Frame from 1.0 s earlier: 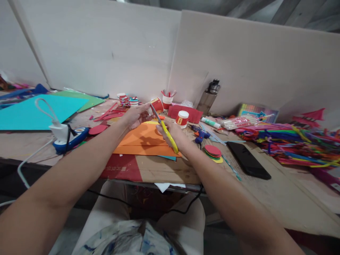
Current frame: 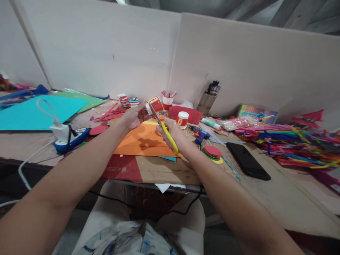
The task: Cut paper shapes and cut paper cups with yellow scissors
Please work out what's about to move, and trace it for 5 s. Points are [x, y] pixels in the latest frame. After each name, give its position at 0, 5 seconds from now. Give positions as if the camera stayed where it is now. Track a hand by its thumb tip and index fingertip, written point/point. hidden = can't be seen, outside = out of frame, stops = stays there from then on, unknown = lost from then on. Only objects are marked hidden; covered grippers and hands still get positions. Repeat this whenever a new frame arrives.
left hand: [146, 101]/[150, 105] [153, 106]/[154, 108]

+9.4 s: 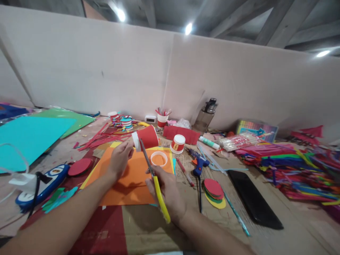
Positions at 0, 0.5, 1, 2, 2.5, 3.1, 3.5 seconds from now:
yellow-handled scissors: [156, 181] [156, 177] [156, 172] stops
red paper cup: [147, 138] [144, 139] [145, 140] [147, 143] [148, 145] stops
left hand: [134, 146]/[129, 156] [125, 134]/[138, 140] [138, 143]/[142, 139] [141, 146]/[144, 143] stops

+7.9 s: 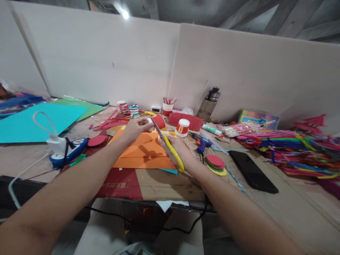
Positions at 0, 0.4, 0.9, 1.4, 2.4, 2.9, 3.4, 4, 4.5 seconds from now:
red paper cup: [158, 123] [157, 121] [157, 122] [157, 120] [158, 125] [156, 126] [156, 130] stops
left hand: [154, 124]/[154, 124] [153, 121]/[152, 126] [154, 124]/[154, 125] [153, 122]/[154, 123] [155, 128]/[151, 129] [154, 134]/[150, 128] [152, 132]/[150, 124] [155, 133]/[152, 126] [154, 135]/[151, 131]

